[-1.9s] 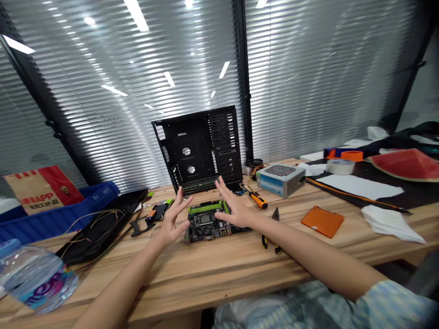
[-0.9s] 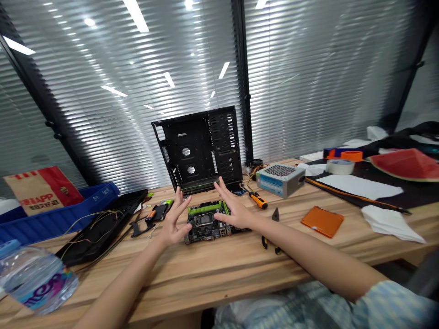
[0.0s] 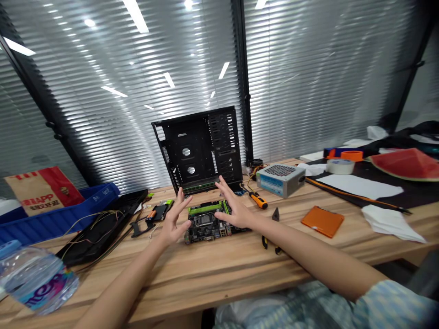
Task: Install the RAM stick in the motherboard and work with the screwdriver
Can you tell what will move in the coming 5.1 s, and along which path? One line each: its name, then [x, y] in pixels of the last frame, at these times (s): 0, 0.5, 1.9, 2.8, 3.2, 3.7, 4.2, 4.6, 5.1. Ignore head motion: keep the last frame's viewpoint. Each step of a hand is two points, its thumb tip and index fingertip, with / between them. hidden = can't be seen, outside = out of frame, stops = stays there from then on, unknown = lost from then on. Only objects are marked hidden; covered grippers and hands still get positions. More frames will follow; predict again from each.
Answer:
green RAM stick: [200, 186] [200, 185] [200, 185] [201, 186] [201, 188] [203, 190] [204, 192] stops
left hand: [191, 221]/[191, 197] [189, 219]/[191, 197] [191, 220]/[186, 194] [191, 220]/[188, 195] [191, 219]/[188, 195] [185, 211]/[188, 194] [184, 209]/[189, 194] stops
right hand: [215, 216]/[216, 183] [216, 214]/[215, 187] [216, 212]/[215, 186] [216, 212]/[215, 185] [216, 212]/[215, 184] [215, 205]/[216, 184] [216, 201]/[217, 183] [216, 200]/[217, 184] [217, 198]/[218, 185]

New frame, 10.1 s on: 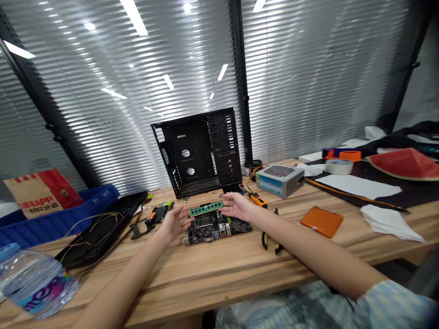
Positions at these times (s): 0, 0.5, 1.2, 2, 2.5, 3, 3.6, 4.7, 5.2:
left hand: [183, 208]/[187, 209] [183, 208]/[187, 209] [184, 208]/[188, 209] [192, 208]/[193, 207] [195, 213]/[196, 209] unknown
right hand: [224, 196]/[222, 197] [223, 197]/[222, 198] [219, 199]/[221, 198] [216, 205]/[218, 200] [215, 208]/[216, 201] [213, 209]/[215, 200] [212, 211]/[214, 202] stops

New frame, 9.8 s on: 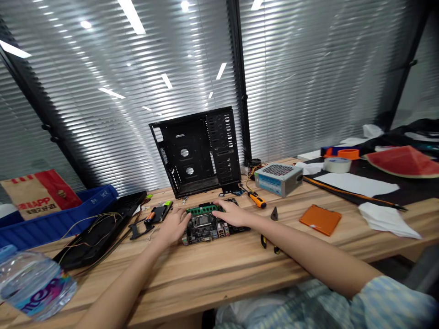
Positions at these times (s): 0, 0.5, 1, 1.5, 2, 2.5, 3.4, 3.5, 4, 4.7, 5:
right hand: [212, 213]/[211, 204] [212, 213]/[209, 204] [212, 220]/[209, 216] [212, 219]/[210, 218] [213, 219]/[210, 218] [219, 212]/[218, 213] [220, 209]/[217, 204] [218, 210]/[217, 205] [217, 210]/[216, 206] stops

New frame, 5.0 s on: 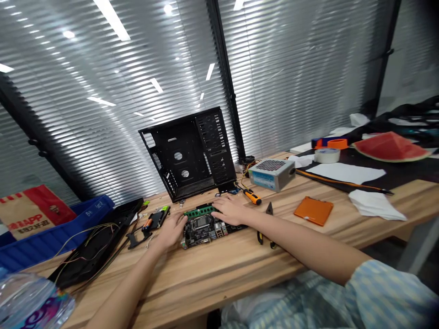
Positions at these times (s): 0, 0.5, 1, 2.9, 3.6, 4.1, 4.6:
right hand: [212, 213]/[213, 210] [214, 212]/[213, 211] [222, 212]/[213, 210] [215, 213]/[212, 206] [213, 210]/[209, 201] [213, 213]/[208, 198] [212, 214]/[209, 195]

